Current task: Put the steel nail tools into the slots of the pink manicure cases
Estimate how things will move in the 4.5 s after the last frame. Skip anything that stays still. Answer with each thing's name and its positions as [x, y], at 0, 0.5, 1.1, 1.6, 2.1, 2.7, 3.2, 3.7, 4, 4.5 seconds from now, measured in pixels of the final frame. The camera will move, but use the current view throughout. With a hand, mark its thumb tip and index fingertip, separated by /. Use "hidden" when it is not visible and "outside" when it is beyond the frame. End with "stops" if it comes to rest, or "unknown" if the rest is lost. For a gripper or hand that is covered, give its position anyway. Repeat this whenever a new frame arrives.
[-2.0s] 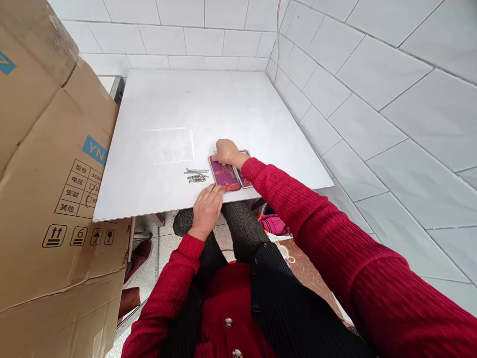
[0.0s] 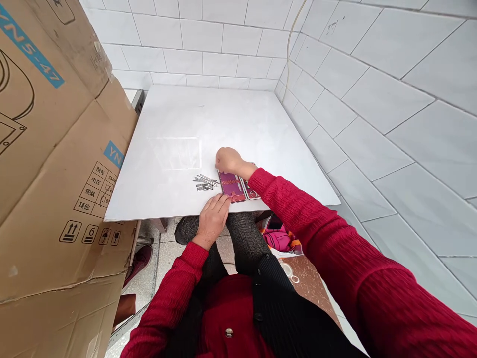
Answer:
thin steel cuticle pusher: hidden hidden [231, 173] [223, 165] [200, 175] hidden hidden hidden hidden hidden
left hand: [226, 208]/[232, 201] [226, 209]/[232, 201] [226, 208]/[233, 200] [226, 208]/[232, 201] [225, 207]/[232, 199] [232, 202]/[232, 199] [232, 200]/[231, 201] [232, 199]/[231, 200] [234, 195]/[234, 193] [232, 167]/[232, 164]
right hand: [219, 167]/[218, 168] [233, 177]/[233, 177] [232, 177]/[233, 178] [224, 167]/[226, 172] [206, 173]/[203, 175] [251, 167]/[251, 167] [258, 164]/[255, 160] [263, 162]/[259, 158] [252, 160]/[257, 163] [255, 160]/[255, 164]

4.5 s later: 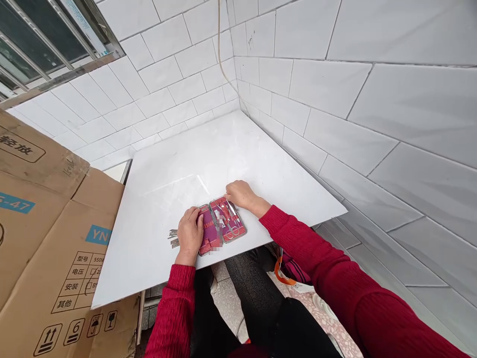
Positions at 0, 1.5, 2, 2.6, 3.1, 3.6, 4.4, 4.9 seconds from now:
steel cuticle nippers: [226, 211] [229, 194] stops
large steel nail clipper: hidden [211, 225] [241, 207] hidden hidden hidden hidden hidden
right hand: [228, 194]/[231, 198] [220, 227]/[228, 227] [254, 205]/[259, 209] [233, 205]/[232, 211] [228, 204]/[230, 206] stops

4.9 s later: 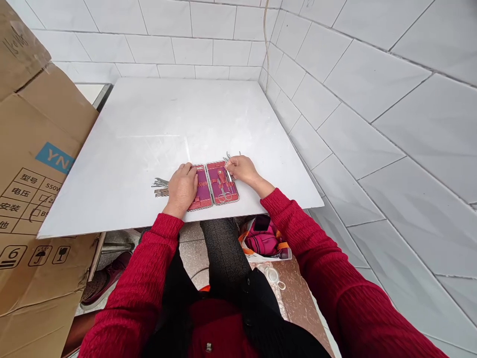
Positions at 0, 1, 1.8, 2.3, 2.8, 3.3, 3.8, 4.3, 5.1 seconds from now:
flat steel nail tool: [230, 174] [227, 173] [238, 164] stops
small steel scissors: [224, 191] [224, 191] [224, 191] [223, 190] [223, 194] [242, 175] hidden hidden [239, 178]
right hand: [226, 166]/[229, 172] [228, 170]/[228, 173] [242, 165]/[240, 163] [232, 193]/[230, 196] [236, 199]/[234, 202] [253, 181]/[253, 184] [227, 176]/[230, 180] [227, 178]/[226, 183] [228, 160]/[227, 162]

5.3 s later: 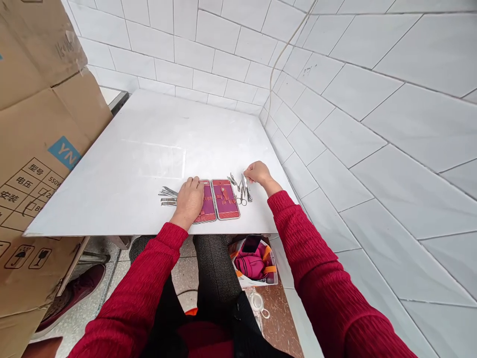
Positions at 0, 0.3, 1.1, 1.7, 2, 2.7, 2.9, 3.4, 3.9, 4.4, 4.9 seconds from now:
left hand: [201, 189]/[204, 187] [202, 188]/[205, 186] [160, 210]/[164, 205] [170, 210]/[172, 201] [182, 205]/[184, 197] [177, 209]/[175, 198] [172, 211]/[174, 203] [164, 212]/[170, 207] [165, 211]/[170, 209] stops
right hand: [246, 175]/[247, 178] [245, 179]/[247, 182] [252, 179]/[251, 179] [254, 177]/[253, 177] [252, 177]/[252, 177] [250, 178]/[248, 179] [226, 190]/[221, 190] [178, 199]/[178, 202] [181, 193]/[177, 197] [183, 209]/[178, 210] [188, 213]/[179, 214]

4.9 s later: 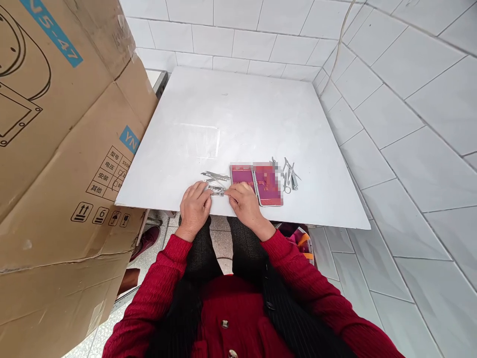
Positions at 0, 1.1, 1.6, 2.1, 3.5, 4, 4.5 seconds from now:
right hand: [230, 195]/[222, 195] [240, 188]/[235, 189] [237, 191]/[230, 191] [217, 182]/[219, 187] [221, 173]/[220, 175] [221, 166]/[219, 169] [216, 171]/[213, 173]

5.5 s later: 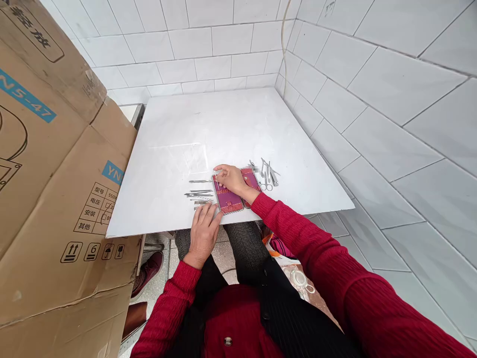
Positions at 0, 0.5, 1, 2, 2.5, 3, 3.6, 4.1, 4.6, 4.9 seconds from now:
left hand: [215, 221]/[224, 213] [215, 223]/[225, 214] [215, 222]/[225, 213] [217, 225]/[227, 213] [223, 228]/[227, 213] stops
right hand: [217, 178]/[212, 172] [217, 179]/[212, 176] [220, 178]/[212, 179] [228, 191]/[217, 191] [230, 197]/[220, 199] [230, 197]/[221, 200] [205, 198]/[205, 202] [206, 193]/[207, 197] [207, 196]/[207, 201] [207, 195]/[207, 197]

